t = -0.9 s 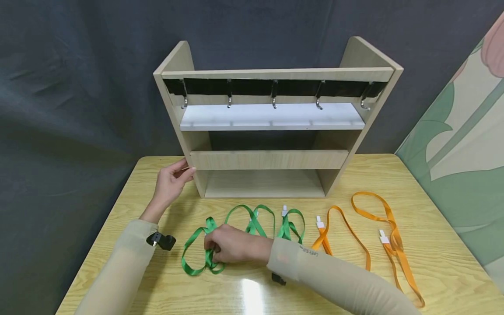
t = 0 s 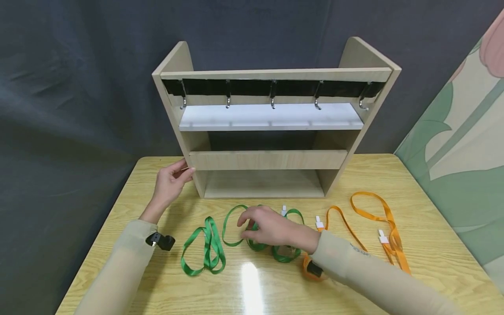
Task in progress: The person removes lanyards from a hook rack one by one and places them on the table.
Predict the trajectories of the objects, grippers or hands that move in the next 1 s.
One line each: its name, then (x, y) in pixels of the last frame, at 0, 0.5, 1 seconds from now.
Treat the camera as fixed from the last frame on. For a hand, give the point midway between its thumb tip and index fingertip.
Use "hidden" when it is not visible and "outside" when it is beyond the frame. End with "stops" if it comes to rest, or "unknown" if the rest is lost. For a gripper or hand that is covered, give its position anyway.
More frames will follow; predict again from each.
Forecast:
right hand: (244, 233) (270, 217) (307, 190)

